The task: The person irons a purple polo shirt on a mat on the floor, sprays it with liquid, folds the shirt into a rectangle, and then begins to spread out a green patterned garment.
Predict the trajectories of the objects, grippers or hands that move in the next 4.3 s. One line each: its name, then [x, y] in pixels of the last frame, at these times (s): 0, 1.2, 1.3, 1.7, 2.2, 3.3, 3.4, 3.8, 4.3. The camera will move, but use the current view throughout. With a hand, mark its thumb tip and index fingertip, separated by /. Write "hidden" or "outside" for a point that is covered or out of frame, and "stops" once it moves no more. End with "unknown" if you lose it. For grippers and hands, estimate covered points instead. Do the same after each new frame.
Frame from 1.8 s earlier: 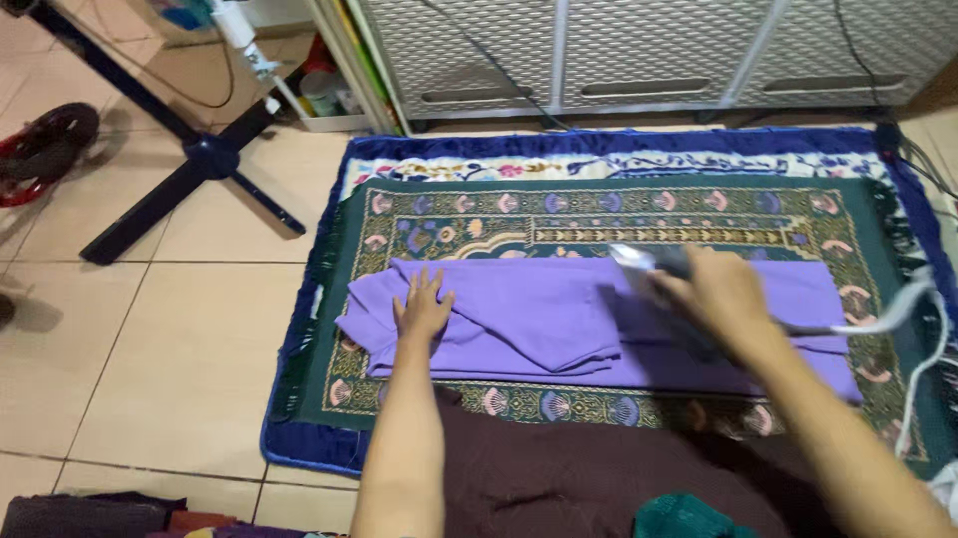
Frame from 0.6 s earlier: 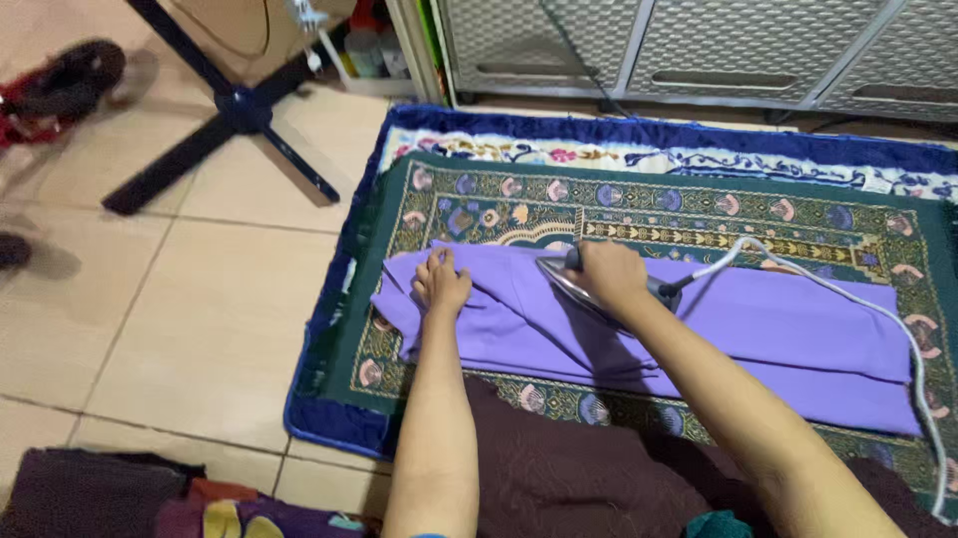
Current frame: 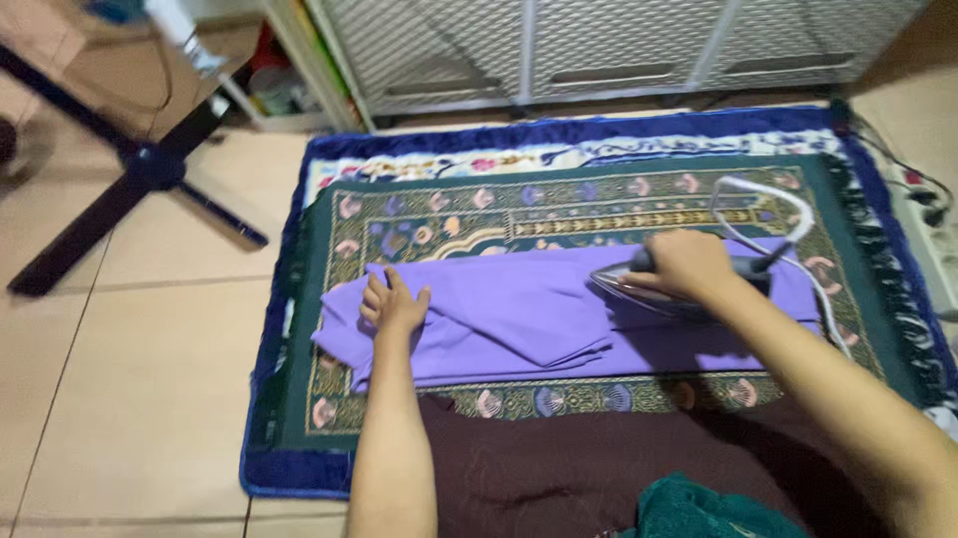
grey electric iron: [674, 287] [916, 182] [871, 183] [855, 186] stops
purple polo shirt: [554, 314] [554, 314] [554, 314] [554, 314] [554, 313] [539, 315] [534, 313] [514, 304] [444, 298]
left hand: [430, 292]/[387, 266] [534, 351]/[514, 263] [535, 351]/[512, 262] [533, 352]/[510, 265] [637, 379]/[638, 320] [725, 302]/[719, 292] [720, 300]/[712, 299] [703, 273]/[689, 270] [377, 275]/[402, 275]
right hand: [632, 285]/[661, 268] [943, 189]/[931, 196] [896, 189]/[892, 200] [877, 190]/[881, 206] [767, 309]/[799, 313] [709, 304]/[734, 262] [716, 293]/[761, 270] [674, 314]/[682, 294] [613, 320]/[606, 294]

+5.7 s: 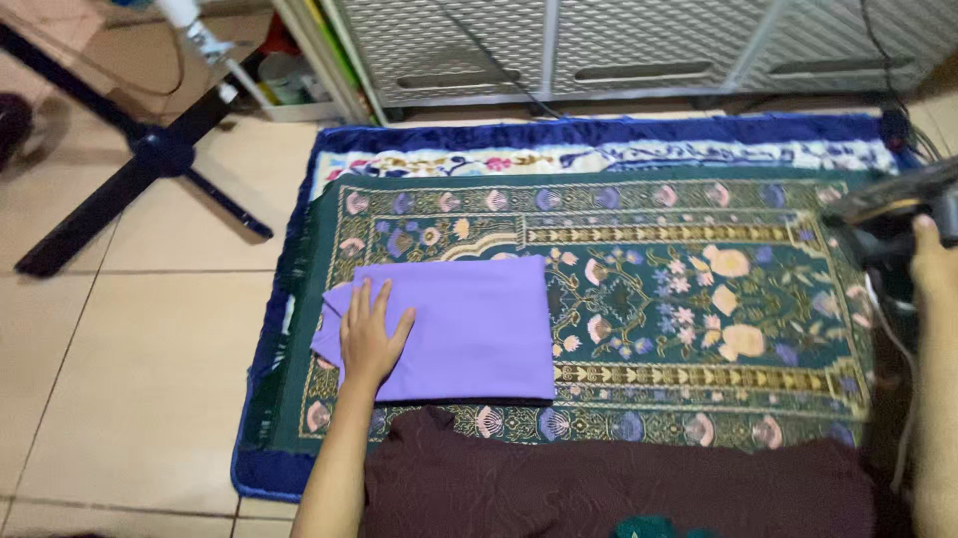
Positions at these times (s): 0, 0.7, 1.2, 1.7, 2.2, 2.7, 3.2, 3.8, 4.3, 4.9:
grey electric iron: [895, 217] [462, 310] [460, 281] [428, 280] [577, 338] [527, 403] [400, 386] [753, 235] [896, 299] [871, 303]
left hand: [412, 317]/[385, 285] [357, 388]/[356, 399] [353, 385]/[354, 390] [356, 386]/[354, 397] [356, 389]/[356, 395] [346, 390]/[350, 398] [254, 433]/[307, 422] [263, 402]/[312, 402] [266, 397]/[316, 402] [368, 384]/[371, 390]
right hand: [909, 212]/[930, 220] [432, 297]/[450, 282] [414, 273]/[443, 257] [380, 268]/[407, 255] [531, 331]/[559, 319] [485, 424]/[497, 395] [355, 394]/[377, 376] [765, 212]/[798, 218] [918, 313]/[923, 316] [755, 313]/[764, 315]

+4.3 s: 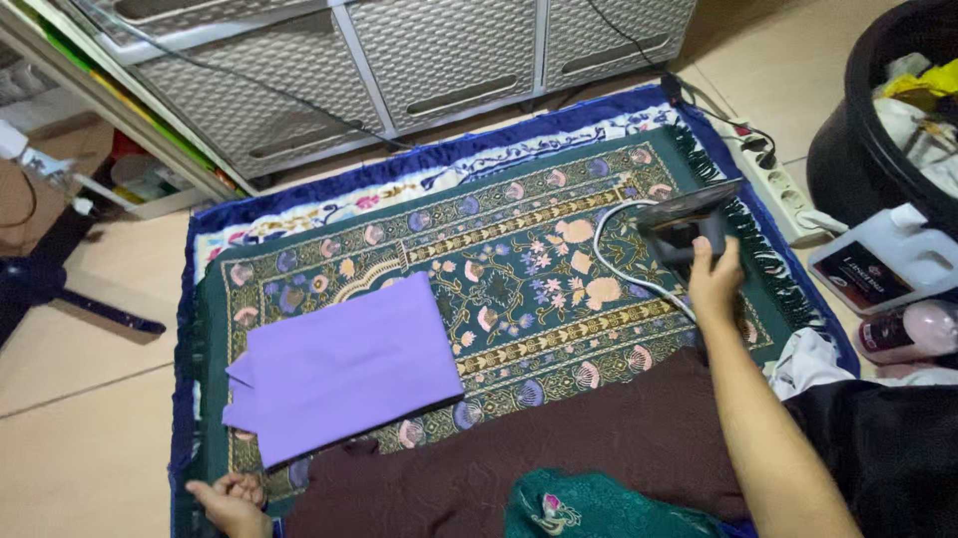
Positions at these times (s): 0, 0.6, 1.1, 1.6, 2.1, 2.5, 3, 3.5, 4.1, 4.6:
purple polo shirt: [347, 368] [356, 363] [353, 373] [393, 394] outside outside outside outside outside outside
left hand: [174, 482]/[235, 472] [278, 436]/[285, 441] [457, 411]/[472, 423] [284, 428]/[326, 425] outside unknown
right hand: [704, 233]/[712, 235] [599, 268]/[607, 268] [420, 333]/[422, 330] [489, 366]/[481, 345] outside outside outside outside outside outside

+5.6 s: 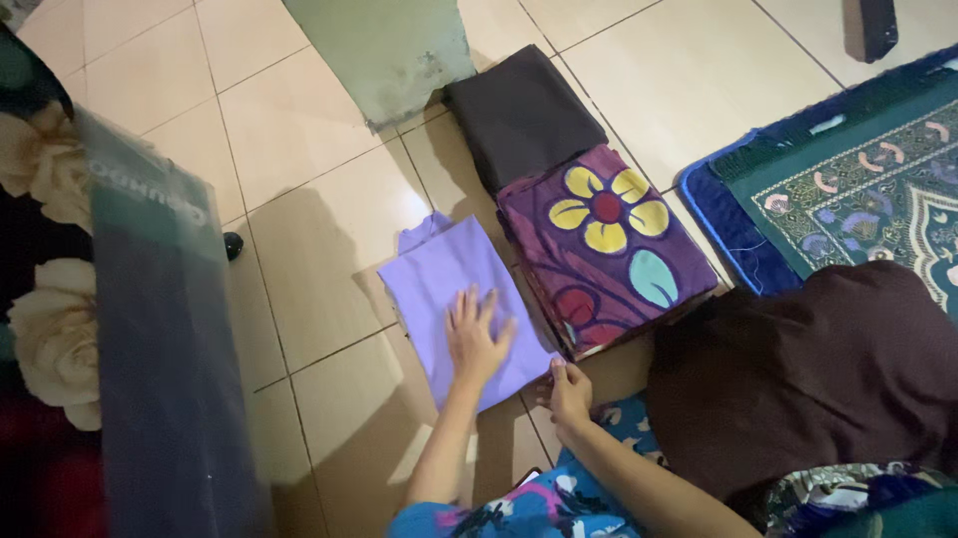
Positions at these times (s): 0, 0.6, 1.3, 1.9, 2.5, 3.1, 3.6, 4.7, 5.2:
green patterned garment: [861, 508] [861, 508] [861, 508] [861, 508] outside outside outside outside outside
left hand: [507, 314]/[487, 287] [519, 310]/[503, 271] [445, 319]/[435, 296] [538, 370]/[527, 326] outside outside unknown
right hand: [555, 360]/[548, 379] [518, 398]/[526, 346] [522, 416]/[519, 351] [531, 427]/[543, 375] outside outside unknown

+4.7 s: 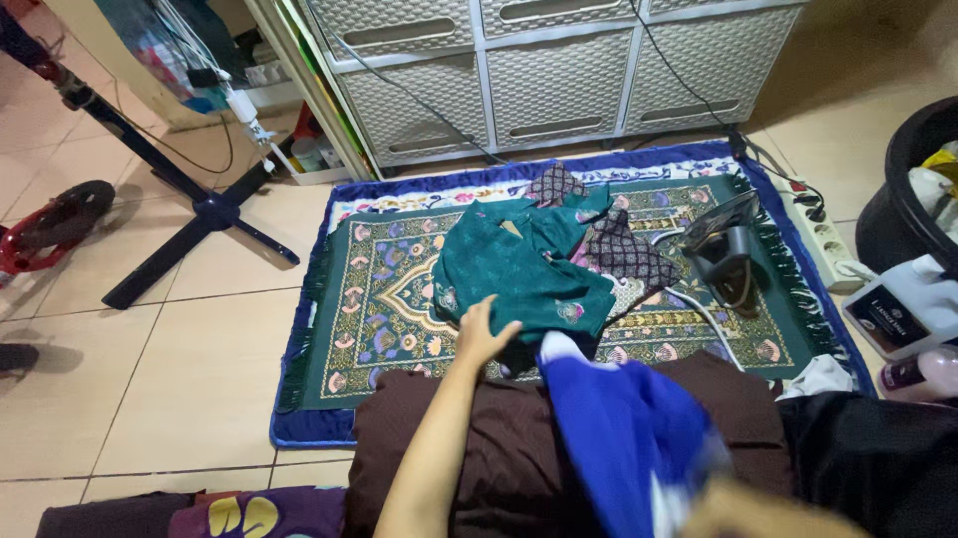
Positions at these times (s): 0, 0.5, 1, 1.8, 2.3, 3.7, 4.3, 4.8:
green patterned garment: [546, 266] [543, 266] [502, 264] [541, 280] [556, 294] [522, 340] [505, 341] [485, 336]
blue garment with white trim: [629, 441] [615, 484] stops
left hand: [519, 326]/[492, 294] [532, 344]/[536, 332] [390, 316]/[401, 305] [308, 344]/[339, 341] [449, 296]/[428, 295] [332, 408]/[339, 399] [380, 425]/[367, 402] [335, 428]/[320, 383]
right hand: [700, 501]/[671, 467] [608, 361]/[599, 350] [582, 315]/[588, 274] [671, 302]/[659, 297] [653, 330]/[715, 306] [729, 342]/[744, 315] [595, 379]/[590, 347] [640, 320]/[629, 312]

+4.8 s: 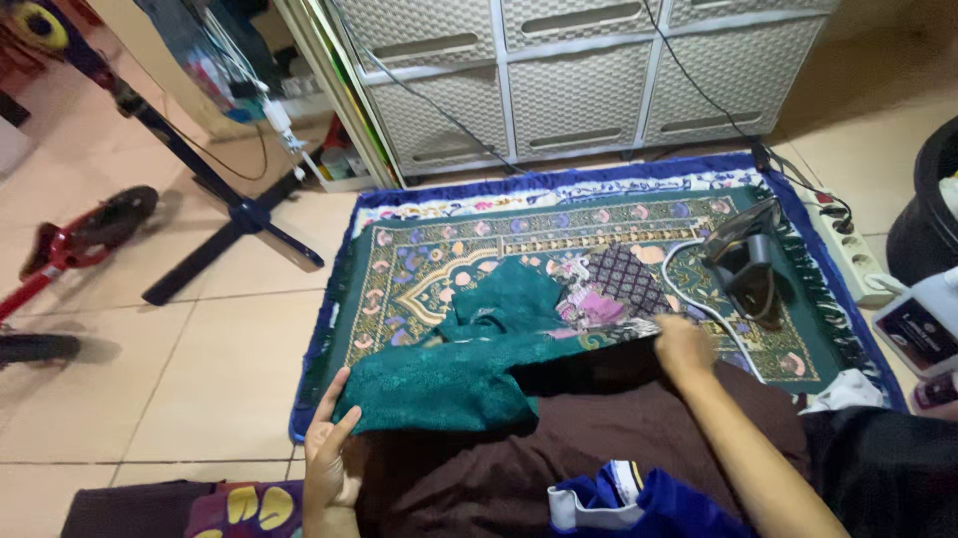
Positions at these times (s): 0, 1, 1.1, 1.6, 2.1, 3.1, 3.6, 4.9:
green patterned garment: [509, 336] [512, 128] [489, 58] [510, 218] [529, 267] stops
left hand: [360, 415]/[348, 371] [253, 80]/[214, 31] [220, 45]/outside [354, 278]/[342, 254] [418, 348]/[414, 338] [410, 355]/[378, 342] [629, 362]/[630, 336] [662, 349]/[673, 333]
right hand: [667, 329]/[656, 320] outside outside [700, 253]/[691, 241] [680, 331]/[671, 315] [695, 330]/[727, 333] [697, 317]/[709, 316] [702, 312]/[703, 309]

